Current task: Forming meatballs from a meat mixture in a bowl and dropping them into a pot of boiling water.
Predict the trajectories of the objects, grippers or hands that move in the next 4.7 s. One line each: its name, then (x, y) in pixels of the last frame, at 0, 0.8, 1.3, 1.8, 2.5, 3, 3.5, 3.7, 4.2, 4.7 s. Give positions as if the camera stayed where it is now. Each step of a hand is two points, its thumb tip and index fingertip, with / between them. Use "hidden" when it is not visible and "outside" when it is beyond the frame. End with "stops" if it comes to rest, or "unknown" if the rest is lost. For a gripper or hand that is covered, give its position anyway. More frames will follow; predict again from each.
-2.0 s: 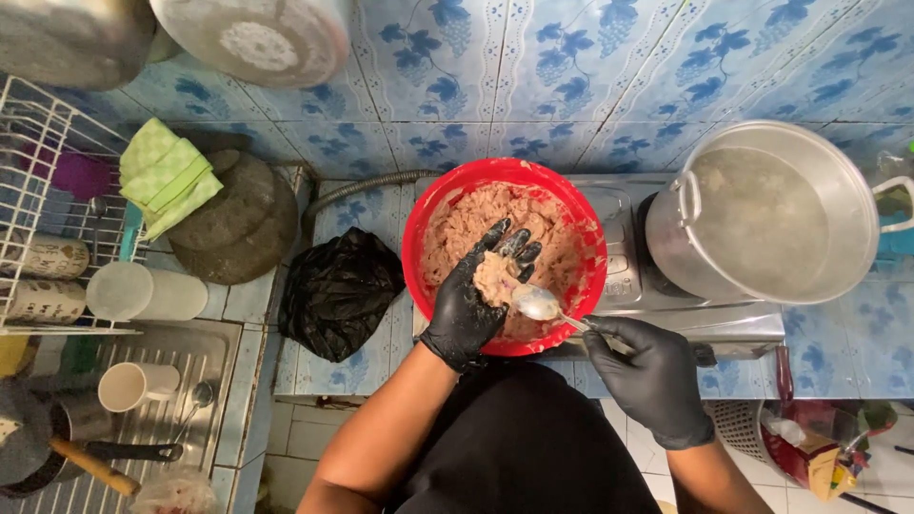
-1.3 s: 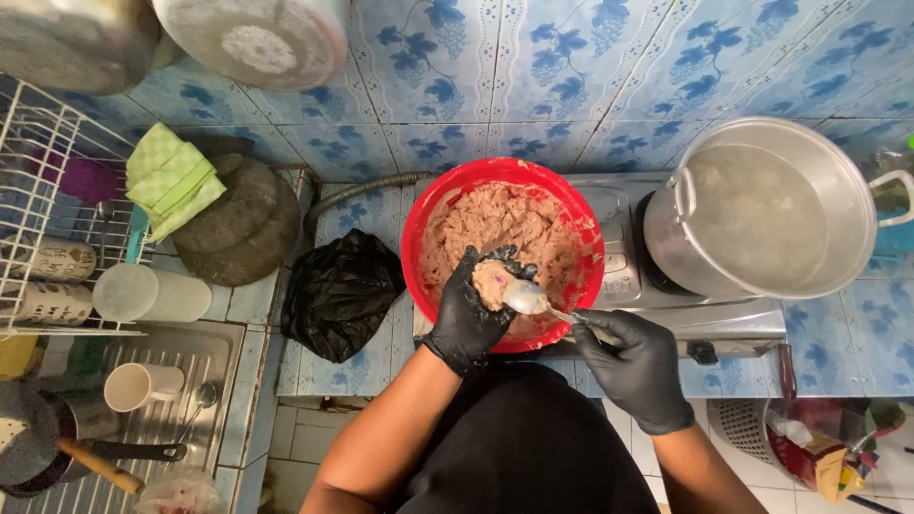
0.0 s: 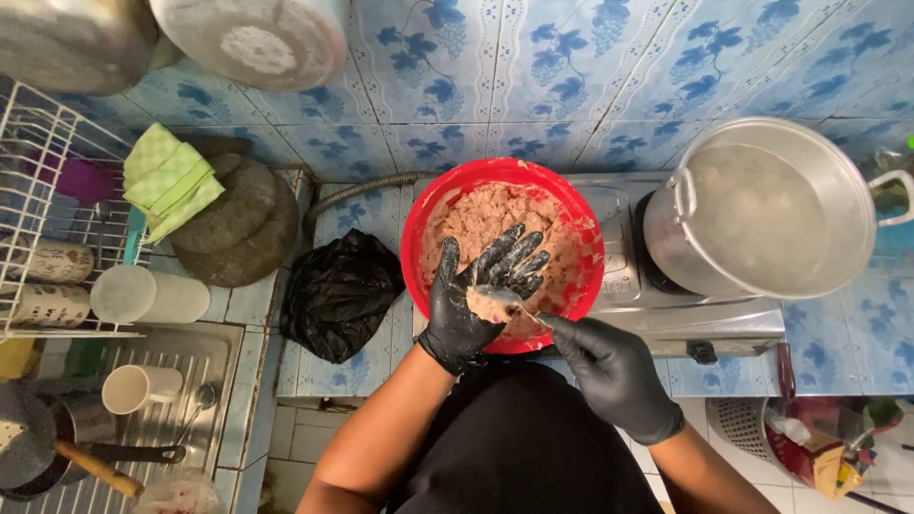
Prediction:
metal spoon: (526, 311) (545, 297) (561, 292) (542, 293) (582, 257) (586, 284) (560, 287) (556, 292) (572, 277) (565, 287)
raw meatball: (488, 304) (498, 290) (496, 291) (496, 295) (481, 289) (477, 284) (490, 286) (496, 287) (511, 290) (499, 282)
left hand: (452, 239)/(520, 228) (470, 245)/(530, 250) (473, 253)/(522, 251) (481, 259)/(515, 250) (473, 253)/(501, 249) (481, 254)/(498, 253) (547, 274)/(539, 265) (559, 274)/(543, 276) (515, 237)/(527, 291) (531, 282)/(518, 271)
right hand: (557, 345)/(543, 319) (565, 312)/(559, 297) (586, 314)/(586, 301) (581, 307)/(572, 303) (608, 275)/(604, 272) (609, 303)/(611, 305) (588, 311)/(578, 301) (581, 310)/(573, 299) (605, 304)/(599, 296) (598, 294)/(602, 300)

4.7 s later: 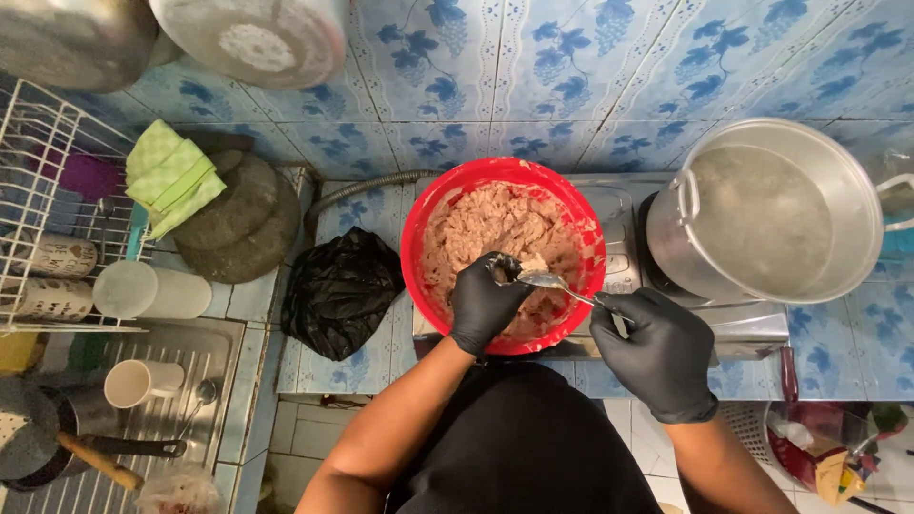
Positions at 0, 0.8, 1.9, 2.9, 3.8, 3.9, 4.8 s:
metal spoon: (566, 290) (568, 277) (547, 279) (547, 301) (548, 287) (531, 295) (535, 300)
raw meatball: (499, 283) (483, 270) (494, 283) (500, 304) (500, 294) (495, 294) (495, 282)
left hand: (532, 283)/(519, 272) (463, 227)/(498, 227) (479, 242)/(496, 246) (460, 235)/(535, 219) (454, 233)/(519, 210) (447, 232)/(518, 208) (441, 227)/(509, 206)
right hand: (599, 297)/(602, 303) (599, 293)/(597, 299) (578, 324)/(570, 296) (576, 335)/(573, 315) (581, 321)/(572, 299) (562, 331)/(555, 309) (559, 331)/(552, 307)

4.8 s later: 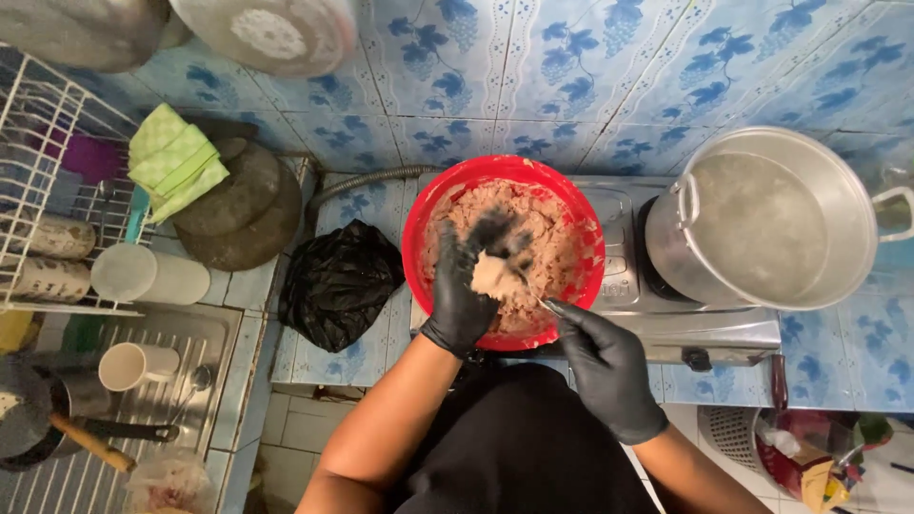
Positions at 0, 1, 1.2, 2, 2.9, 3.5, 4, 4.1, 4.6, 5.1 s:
metal spoon: (534, 296) (571, 319) (605, 286) (590, 315) (630, 282) (552, 267) (515, 259) (513, 264) (553, 253) (574, 287)
raw meatball: (496, 277) (526, 285) (531, 288) (558, 294) (558, 284) (472, 291) (447, 300) (446, 300) (461, 287) (528, 277)
left hand: (444, 221)/(511, 203) (486, 245)/(538, 215) (472, 250)/(536, 221) (498, 243)/(550, 208) (534, 249)/(560, 249) (421, 275)/(464, 247) (394, 294)/(433, 256) (398, 293)/(432, 256) (410, 279)/(444, 246) (516, 245)/(532, 236)
right hand: (557, 327)/(550, 304) (611, 343)/(598, 325) (650, 326)/(636, 306) (627, 335)/(606, 328) (686, 322)/(678, 305) (574, 283)/(569, 287) (532, 272)/(525, 264) (530, 279)/(523, 270) (591, 263)/(578, 256) (616, 311)/(603, 298)

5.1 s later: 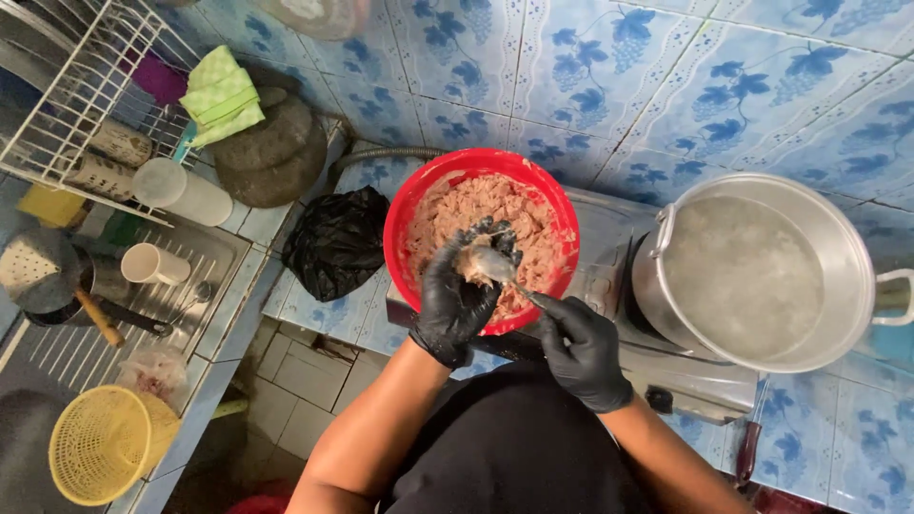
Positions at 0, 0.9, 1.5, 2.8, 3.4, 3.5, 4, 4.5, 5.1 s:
metal spoon: (513, 283) (536, 301) (536, 295) (570, 277) (505, 287) (500, 298) (501, 286) (526, 269) (509, 279)
raw meatball: (474, 264) (482, 269) (490, 281) (505, 275) (465, 262) (476, 265) (470, 259) (478, 256) (476, 263)
left hand: (467, 230)/(489, 227) (460, 222)/(512, 208) (465, 253)/(490, 266) (491, 244)/(522, 228) (457, 256)/(455, 210) (483, 243)/(481, 191) (429, 221)/(484, 209) (470, 229)/(493, 223) (459, 207)/(526, 211)
right hand: (547, 316)/(535, 299) (574, 346)/(562, 323) (576, 340)/(564, 315) (597, 320)/(602, 300) (526, 331)/(521, 301) (520, 335)/(509, 319) (524, 325)/(514, 303) (556, 319)/(552, 296) (537, 330)/(531, 298)

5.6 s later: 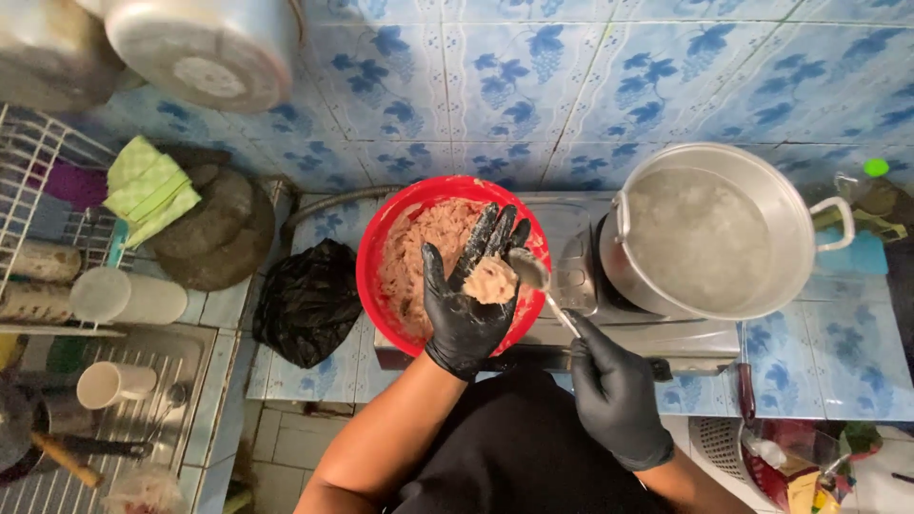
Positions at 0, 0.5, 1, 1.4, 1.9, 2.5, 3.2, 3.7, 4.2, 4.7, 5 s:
metal spoon: (548, 296) (600, 284) (585, 299) (585, 321) (606, 321) (737, 262) (758, 249) (569, 301) (562, 313) (610, 352) (618, 358)
raw meatball: (490, 281) (527, 286) (539, 278) (556, 291) (573, 291) (708, 249) hidden hidden hidden hidden hidden
left hand: (431, 245)/(499, 214) (504, 242)/(537, 262) (493, 240)/(547, 223) (519, 248)/(569, 240) (513, 258)/(577, 257) (517, 269)/(549, 271) (519, 268)/(549, 271) (564, 314)/(564, 309) (573, 312)/(571, 317) (631, 353)/(627, 361) (635, 357)/(627, 366)
right hand: (578, 350)/(572, 312) (638, 339)/(630, 308) (616, 348)/(609, 316) (617, 358)/(603, 328) (653, 359)/(625, 335) (766, 280)/(745, 268) (785, 280)/(770, 262) (614, 334)/(600, 337) (594, 345)/(581, 355) (679, 385)/(676, 389) (658, 368)/(688, 375)

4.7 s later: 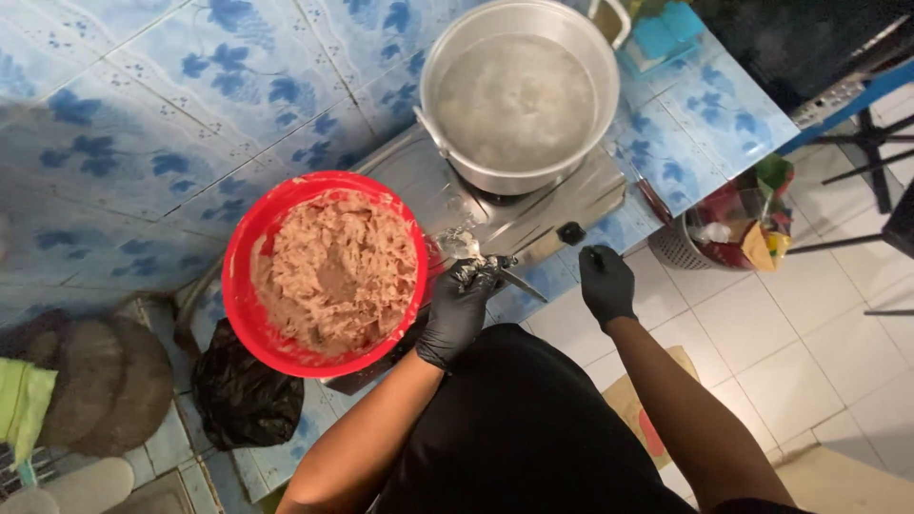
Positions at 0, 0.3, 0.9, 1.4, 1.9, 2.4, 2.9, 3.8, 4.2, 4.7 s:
metal spoon: (491, 266) (500, 267) (482, 256) (480, 255) (479, 256) (480, 256) (481, 256) (410, 257) (385, 252) (388, 249)
black stove knob: (570, 233) (570, 233) (567, 236) (567, 237) (568, 236) (569, 236) (569, 235) (546, 238) stops
left hand: (507, 255)/(509, 263) (512, 256)/(512, 268) (480, 245)/(478, 264) (486, 243)/(482, 263) (478, 247)/(477, 259) (488, 246)/(481, 266) (479, 245)/(475, 268) (424, 246)/(431, 255) (354, 280)/(357, 281) (339, 277)/(310, 259)
right hand: (584, 249)/(586, 253) (566, 245)/(593, 234) (566, 241)/(572, 247) (562, 241)/(570, 246) (563, 243)/(573, 247) (563, 241)/(573, 248) (564, 240)/(574, 248) (451, 263)/(445, 265) (416, 256)/(416, 261) (421, 260)/(420, 264)

